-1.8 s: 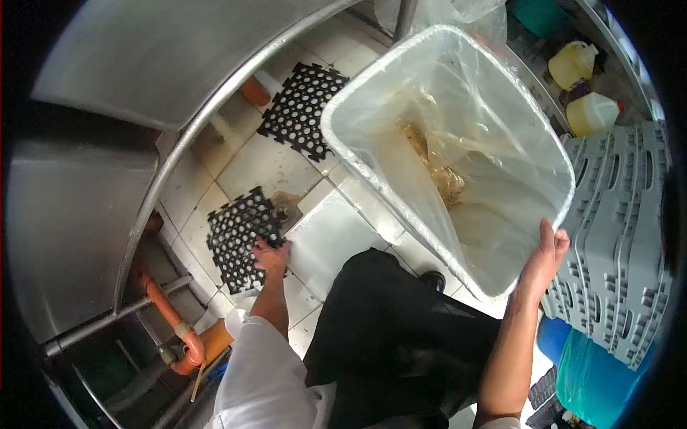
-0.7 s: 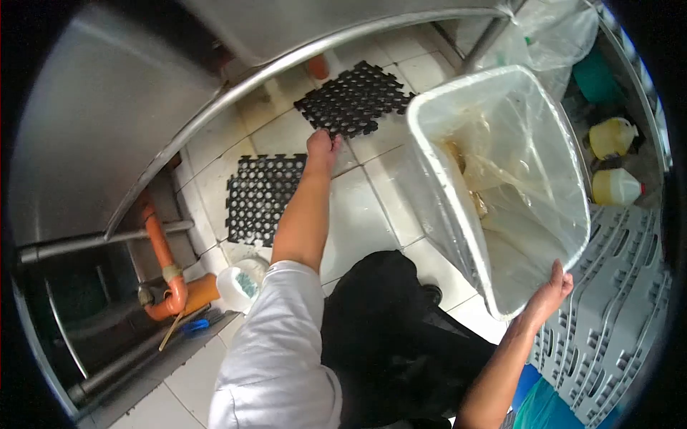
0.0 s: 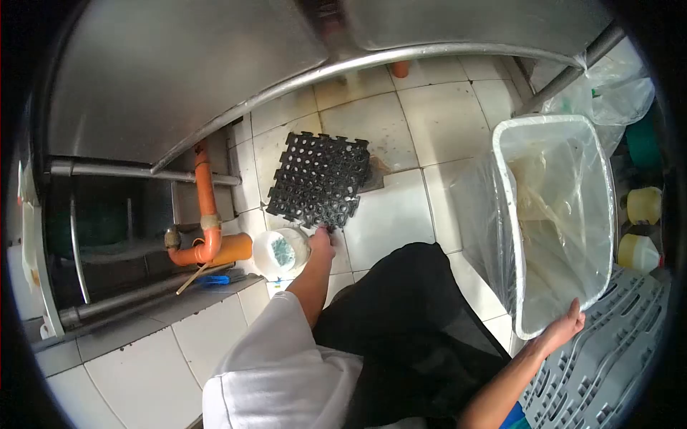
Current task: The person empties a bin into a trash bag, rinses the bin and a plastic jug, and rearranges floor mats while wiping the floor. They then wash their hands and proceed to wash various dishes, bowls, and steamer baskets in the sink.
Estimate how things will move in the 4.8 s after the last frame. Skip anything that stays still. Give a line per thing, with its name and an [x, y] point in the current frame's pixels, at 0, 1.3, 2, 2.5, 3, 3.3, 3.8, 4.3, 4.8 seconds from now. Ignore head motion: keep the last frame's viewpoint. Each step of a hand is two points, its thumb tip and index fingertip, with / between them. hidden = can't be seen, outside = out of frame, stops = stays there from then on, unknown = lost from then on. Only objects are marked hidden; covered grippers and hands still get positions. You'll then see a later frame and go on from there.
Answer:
gray plastic trash bin: [542, 227] [534, 219] [531, 218] [527, 220] [529, 223] [535, 220] [539, 224] [543, 225] [540, 220]
clear plastic bin liner: [550, 227] [537, 218] [537, 217] [544, 215] [545, 219] [549, 215] [556, 218] [558, 223] [540, 220]
black perforated rubber mat: [317, 166] [173, 243] [163, 256] [146, 268] [156, 259] [166, 261] stops
black perforated rubber mat: [320, 193] [173, 243] [163, 256] [146, 268] [156, 259] [166, 261] stops
left hand: [321, 223]/[322, 226] [110, 269]/[113, 265] [116, 278]/[120, 272] [201, 259]/[183, 231] [169, 281]/[167, 261] [260, 246]/[259, 244] [288, 247]/[283, 242] [290, 274]/[282, 264] [263, 241]/[261, 229]
right hand: [578, 300]/[576, 310] [578, 294]/[583, 295] [581, 289]/[587, 291] [582, 288]/[589, 292] [582, 290]/[589, 291] [582, 289]/[589, 291] [583, 292]/[588, 288] [583, 296]/[588, 287] [581, 297]/[589, 294]

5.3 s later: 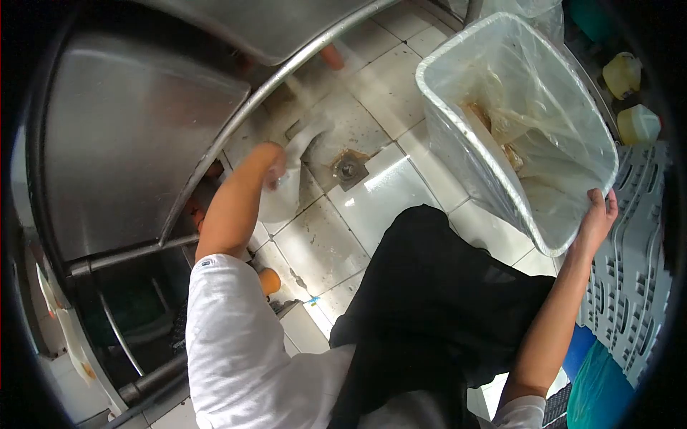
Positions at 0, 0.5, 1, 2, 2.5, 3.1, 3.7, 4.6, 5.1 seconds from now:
gray plastic trash bin: [515, 134] [517, 133] [516, 133] [515, 131] [523, 127] [509, 101] [503, 95] [503, 95] [494, 100]
clear plastic bin liner: [515, 134] [517, 133] [516, 134] [516, 132] [529, 135] [543, 106] [527, 59] [527, 59] [496, 82]
translucent white plastic tub: [281, 184] [278, 259] [266, 291] [323, 199] [329, 194] outside [617, 55] [595, 38] [595, 38]
left hand: [269, 192]/[265, 179] [272, 267]/[270, 255] [259, 290]/[260, 283] [332, 224]/[324, 206] [338, 216]/[334, 216] [384, 178]/[400, 134] unknown
right hand: [594, 189]/[606, 190] [593, 189]/[607, 189] [594, 189]/[608, 190] [591, 188]/[608, 189] [594, 189]/[613, 189] [578, 173]/[595, 172] unknown

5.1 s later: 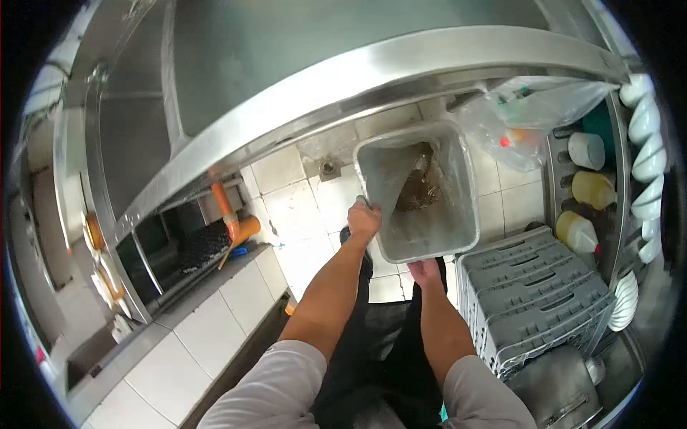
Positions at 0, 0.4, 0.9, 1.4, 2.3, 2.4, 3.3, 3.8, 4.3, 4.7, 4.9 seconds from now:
gray plastic trash bin: [415, 193] [349, 213] [331, 219] [327, 225] stops
clear plastic bin liner: [415, 191] [349, 211] [335, 219] [341, 211] [326, 212] [326, 210] [314, 245] [310, 267] [280, 270] [276, 294] [287, 282]
left hand: [373, 208]/[365, 207] [331, 251]/[330, 249] [345, 248]/[342, 251] [396, 226]/[398, 218] [383, 230]/[387, 217] [382, 226]/[386, 213] [299, 288]/[302, 279] [259, 208]/[263, 203] [290, 319]/[290, 308] [291, 279]/[305, 288] [293, 273]/[305, 268]
right hand: [425, 246]/[418, 241] [404, 251]/[404, 242] [392, 233]/[394, 229] [389, 235]/[392, 232] [385, 236]/[379, 237] [385, 237]/[378, 236] [320, 255]/[320, 258] [365, 308]/[366, 297] [313, 280]/[310, 276] [265, 328]/[274, 321] [306, 323]/[290, 318]

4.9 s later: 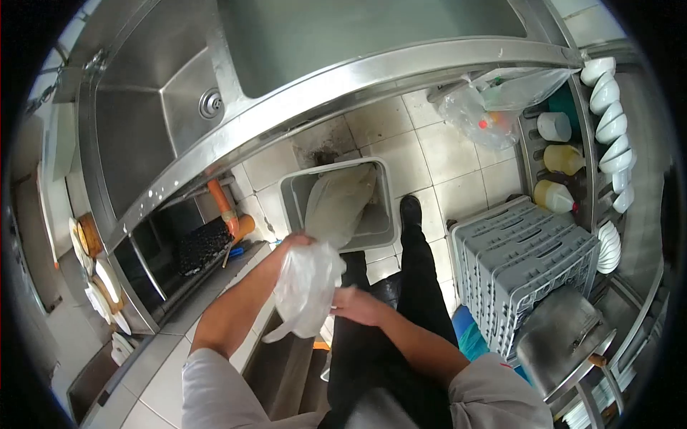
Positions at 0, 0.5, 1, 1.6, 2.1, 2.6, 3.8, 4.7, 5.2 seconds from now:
clear plastic bin liner: [322, 252] [266, 254] [270, 245] [285, 219] [299, 183] [309, 234] [310, 229] [296, 329] [320, 412]
left hand: [318, 249]/[325, 245] [247, 349]/[245, 331] [238, 277]/[219, 229] [285, 255]/[276, 241] [374, 238]/[379, 232] [299, 252]/[291, 230] [323, 256]/[314, 242] [320, 368]/[262, 371] outside
right hand: [345, 289]/[324, 291] [303, 219]/[277, 218] [280, 223]/[272, 223] [288, 210]/[284, 211] [326, 249]/[318, 233] [329, 256]/[337, 258] [315, 243]/[311, 246] [275, 384]/[280, 376] outside

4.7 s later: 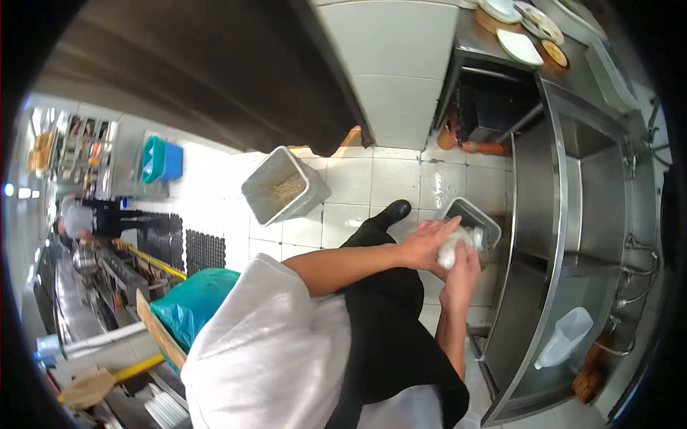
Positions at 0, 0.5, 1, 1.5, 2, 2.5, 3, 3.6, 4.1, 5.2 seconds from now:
gray plastic trash bin: [470, 225] [470, 225] [470, 225] [470, 225] [470, 225] [470, 225] [458, 244] [407, 291] [236, 264] [186, 231]
clear plastic bin liner: [459, 247] [326, 197] [237, 183] [277, 188] stops
left hand: [446, 267]/[459, 216] [324, 205]/[314, 182] [239, 183]/[231, 172] [256, 202]/[258, 197] [270, 172]/[276, 172] [341, 180]/[339, 182] [342, 130]/[336, 131] [447, 135]/[444, 133] [432, 238]/[432, 233] [242, 421]/[247, 421]
right hand: [466, 243]/[460, 240] [348, 233]/[365, 204] [416, 325]/[419, 324] [362, 361]/[365, 359] [367, 338]/[365, 335] [402, 321]/[397, 318] [427, 262]/[425, 265] [363, 278]/[360, 282] [244, 228]/[243, 229] [196, 231]/[198, 228]

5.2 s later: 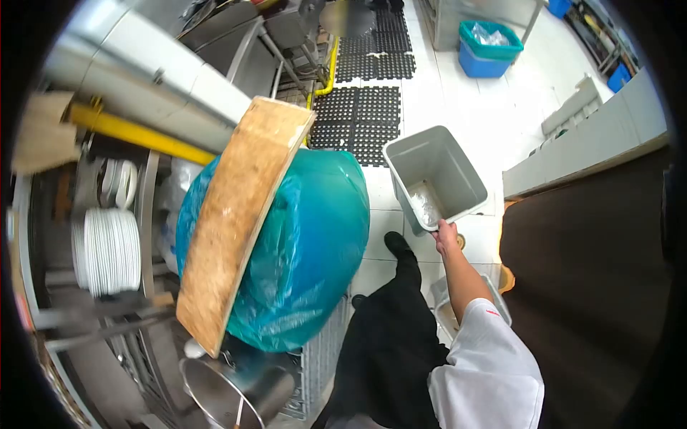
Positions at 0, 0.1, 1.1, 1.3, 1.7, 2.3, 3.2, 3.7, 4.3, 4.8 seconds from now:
gray plastic trash bin: [434, 179] [424, 167] [368, 127] [368, 127] [368, 127] [368, 127] [368, 127] hidden hidden hidden
left hand: [212, 402]/[214, 401] [220, 390]/[222, 391] outside outside [468, 387]/[468, 382] [488, 341]/[486, 338] [435, 306]/[433, 305] [487, 385]/[486, 384] outside outside
right hand: [439, 219]/[442, 218] [431, 205]/[434, 204] [395, 150]/[397, 150] [418, 185]/[417, 185] [340, 305]/[340, 296] outside/[320, 427] [361, 427]/[360, 423] outside outside outside

